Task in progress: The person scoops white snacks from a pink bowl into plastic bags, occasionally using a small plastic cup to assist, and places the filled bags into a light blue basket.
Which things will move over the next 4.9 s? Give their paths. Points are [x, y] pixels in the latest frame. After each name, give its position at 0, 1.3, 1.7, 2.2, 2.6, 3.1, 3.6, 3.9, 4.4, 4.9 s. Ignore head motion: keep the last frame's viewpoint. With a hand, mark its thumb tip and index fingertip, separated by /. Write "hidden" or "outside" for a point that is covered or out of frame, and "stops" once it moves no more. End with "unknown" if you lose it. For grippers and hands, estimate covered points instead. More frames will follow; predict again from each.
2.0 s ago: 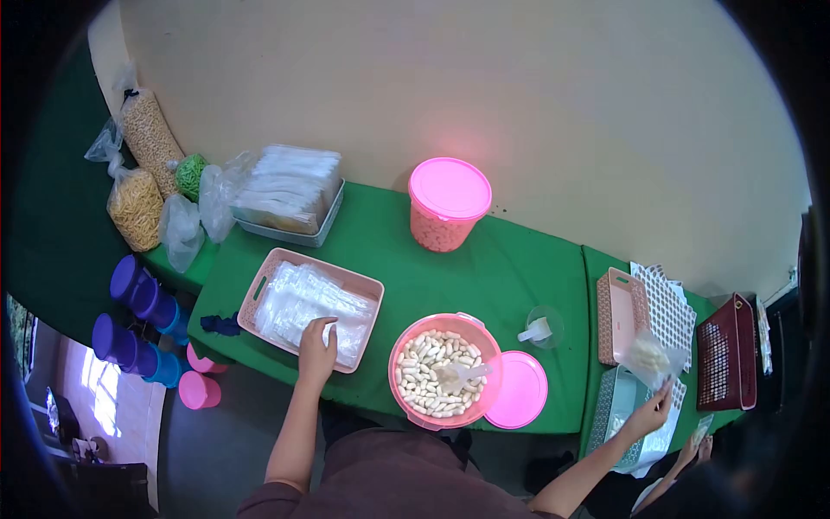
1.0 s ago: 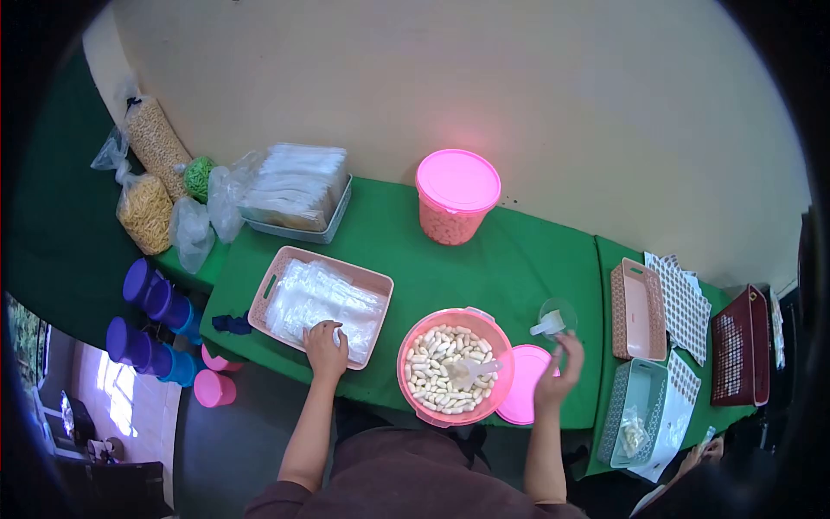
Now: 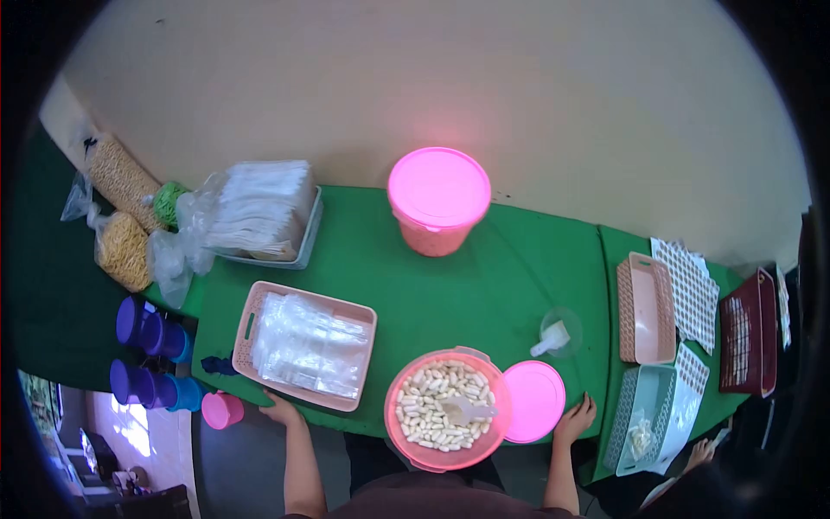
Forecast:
clear zip bag: hidden [309, 346] [314, 360] [291, 367] [277, 393] [261, 379] [416, 443] [426, 450] [430, 440] [448, 429]
left hand: [266, 387]/[266, 393] [292, 381]/[300, 354] [292, 380]/[300, 353] [276, 375]/[285, 348] [259, 384]/[266, 363] [250, 385]/[239, 369] [391, 448]/[395, 438] [422, 475]/[417, 474] [420, 471]/[429, 468] [424, 440]/[429, 437]
right hand: [580, 406]/[588, 394] [316, 369]/[334, 341] [333, 368]/[340, 364] [300, 381]/[304, 370] [305, 429]/[311, 416] [449, 490]/[453, 478] [516, 492]/[518, 478] [481, 485]/[464, 471] [454, 463]/[449, 454] [469, 464]/[492, 431]

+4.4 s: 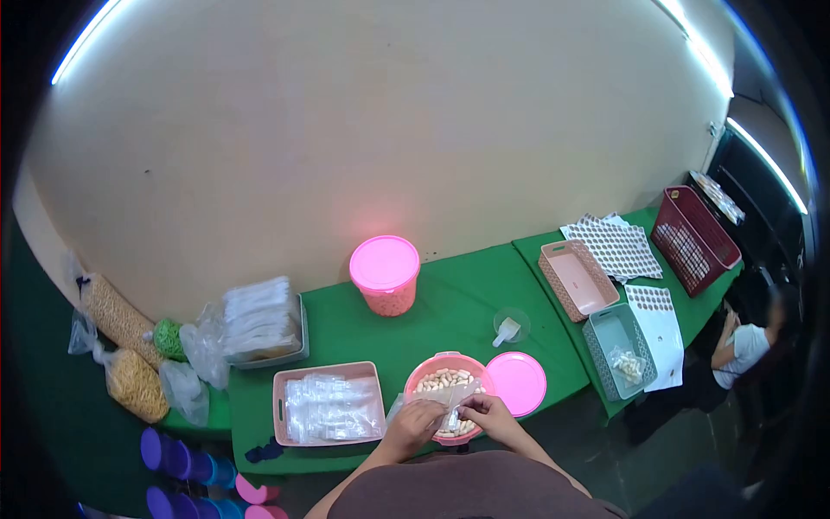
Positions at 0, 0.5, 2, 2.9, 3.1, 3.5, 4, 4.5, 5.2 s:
clear plastic scoop: hidden hidden hidden [448, 391] [449, 387] [436, 369] [446, 378] [447, 378] [468, 367]
clear zip bag: [438, 400] [446, 390] [433, 390] [366, 385] [365, 388] [370, 392] [375, 395] [395, 384] [429, 385]
left hand: [442, 423]/[445, 413] [435, 403]/[435, 395] [443, 396]/[435, 369] [388, 382]/[366, 374] [386, 383]/[367, 376] [389, 388]/[371, 381] [395, 391]/[377, 384] [411, 388]/[395, 368] [442, 397]/[433, 366]
right hand: [461, 409]/[456, 408] [472, 407]/[476, 381] [451, 391]/[449, 370] [454, 393]/[450, 381] [449, 383]/[448, 377] [439, 362]/[434, 356] [445, 370]/[443, 370] [466, 360]/[461, 358] [487, 349]/[488, 346]

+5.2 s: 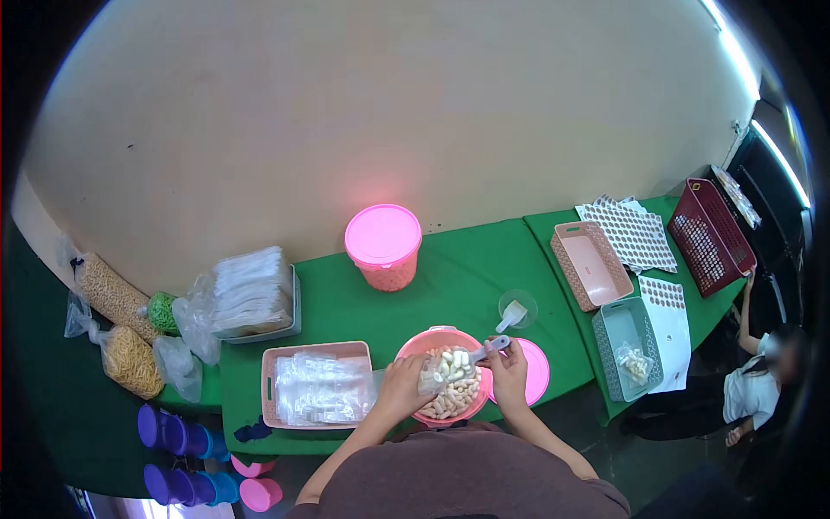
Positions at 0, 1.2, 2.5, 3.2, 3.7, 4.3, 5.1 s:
clear zip bag: [423, 378] [396, 361] [443, 381] [509, 356] [630, 344] [628, 337] [628, 337]
clear zip bag: hidden hidden hidden hidden [332, 385] [350, 346] [403, 369]
left hand: [436, 393]/[428, 357] [413, 367]/[400, 339] [437, 371]/[439, 365] [388, 359]/[397, 350] [349, 402]/[326, 381] [342, 362]/[342, 357] [404, 377]/[393, 371]
right hand: [489, 346]/[490, 341] [474, 361]/[477, 352] [451, 370]/[445, 363] [537, 336]/[528, 333] [611, 326]/[622, 317] [540, 323]/[541, 310] [437, 383]/[443, 376]

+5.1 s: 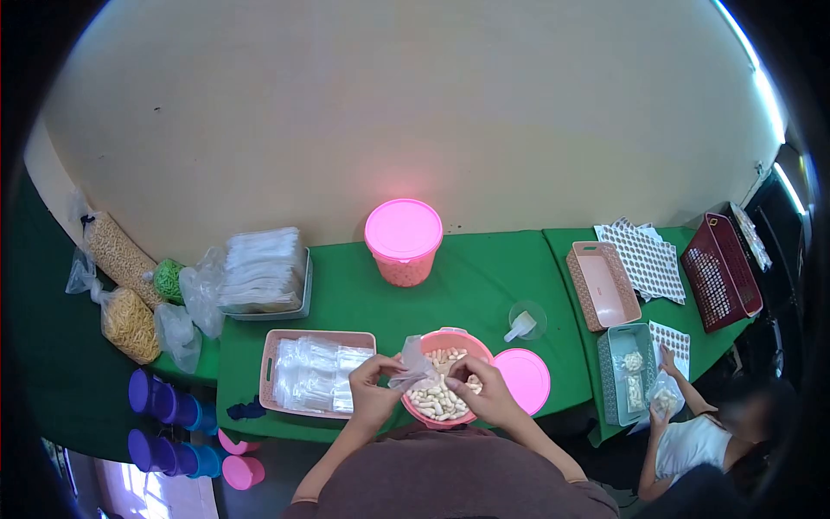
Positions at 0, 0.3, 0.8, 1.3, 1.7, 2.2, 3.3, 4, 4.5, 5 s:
clear plastic scoop: [463, 370] [463, 370] [463, 370] [463, 370] [463, 370] [463, 370] [463, 370] [453, 378] [448, 387] [440, 397]
clear zip bag: [414, 367] [417, 364] [427, 380] [413, 372] [409, 386] [421, 384] [397, 421] [392, 433] [413, 424] [409, 418]
left hand: [414, 375]/[404, 368] [426, 393]/[427, 379] [433, 395]/[432, 365] [403, 375]/[373, 356] [415, 393]/[386, 349] [429, 398]/[428, 362] [387, 423]/[362, 399] [411, 430]/[391, 414] [430, 429]/[407, 410] [425, 420]/[405, 405]
right hand: [447, 385]/[454, 378] [438, 389]/[443, 382] [442, 383]/[451, 367] [442, 373]/[430, 374] [445, 371]/[435, 372] [440, 376]/[449, 361] [443, 404]/[439, 409] [473, 380]/[469, 379] [449, 386]/[451, 383] [447, 390]/[449, 389]

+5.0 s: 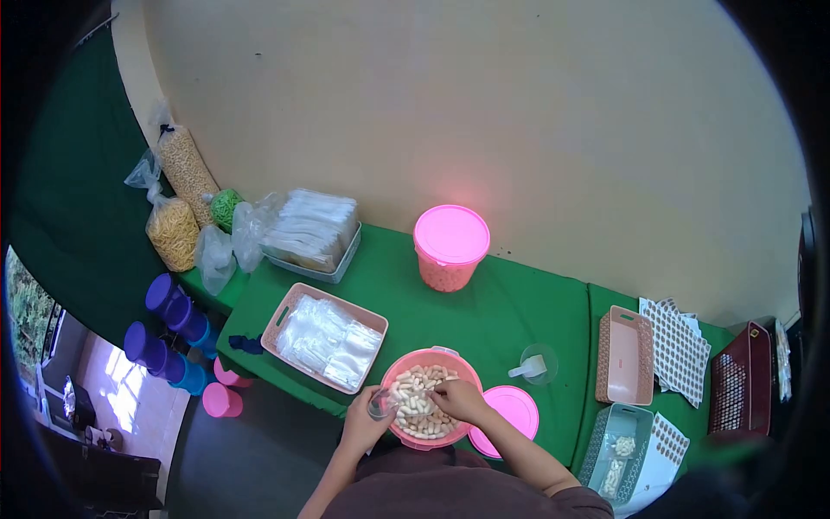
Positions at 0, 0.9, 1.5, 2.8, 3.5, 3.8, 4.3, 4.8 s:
clear plastic scoop: [421, 401] [451, 397] [435, 390] [448, 397] [464, 390] [456, 395] hidden hidden
clear zip bag: [381, 405] [433, 402] [373, 403] [389, 413] [388, 408] [376, 414] [403, 436] [418, 437]
left hand: [396, 413]/[384, 392] [440, 418]/[428, 381] [392, 403]/[378, 384] [426, 419]/[411, 385] [423, 406]/[400, 381] [419, 409]/[397, 381] [420, 411]/[427, 386] [428, 410]/[429, 405]
right hand: [430, 396]/[434, 397] [467, 396]/[463, 375] [437, 377]/[432, 377] [479, 392]/[475, 389] [512, 380]/[505, 377] [468, 388]/[466, 383] [440, 408]/[438, 408] [443, 410]/[441, 405]

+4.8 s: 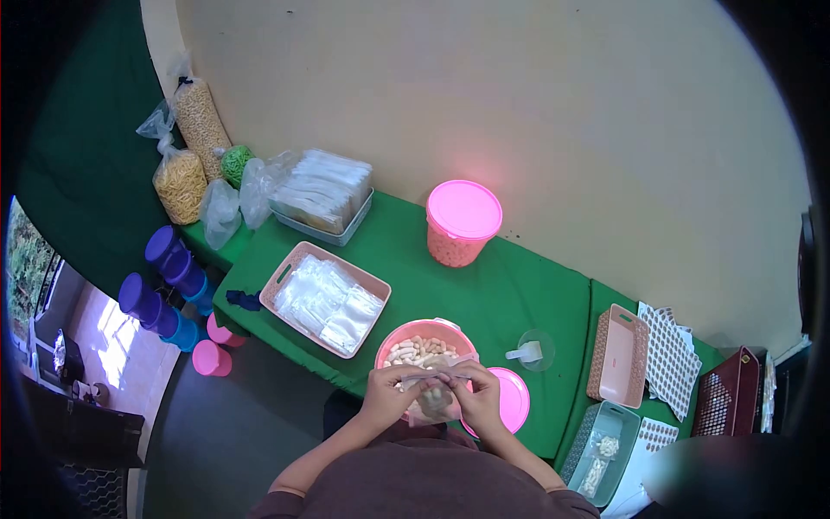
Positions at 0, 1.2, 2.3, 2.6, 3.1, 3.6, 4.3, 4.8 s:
clear zip bag: [433, 394] [616, 444] [716, 456] [716, 456] [716, 456] [716, 456] [716, 456] hidden
clear zip bag: hidden [353, 314] [360, 381] [381, 392] [374, 386] [373, 380] [377, 391] [367, 398]
left hand: [430, 378]/[430, 373] [348, 341]/[329, 305] [366, 369]/[349, 339] [383, 377]/[362, 368] [392, 377]/[379, 370] [399, 381]/[382, 373] [407, 395]/[399, 377] [390, 396]/[356, 379]
right hand: [444, 380]/[442, 375] [604, 421]/[618, 415] [417, 370]/[416, 354] [424, 371]/[424, 360] [425, 373]/[428, 369] [412, 400]/[416, 391] [411, 399]/[417, 380] [394, 425]/[391, 377]

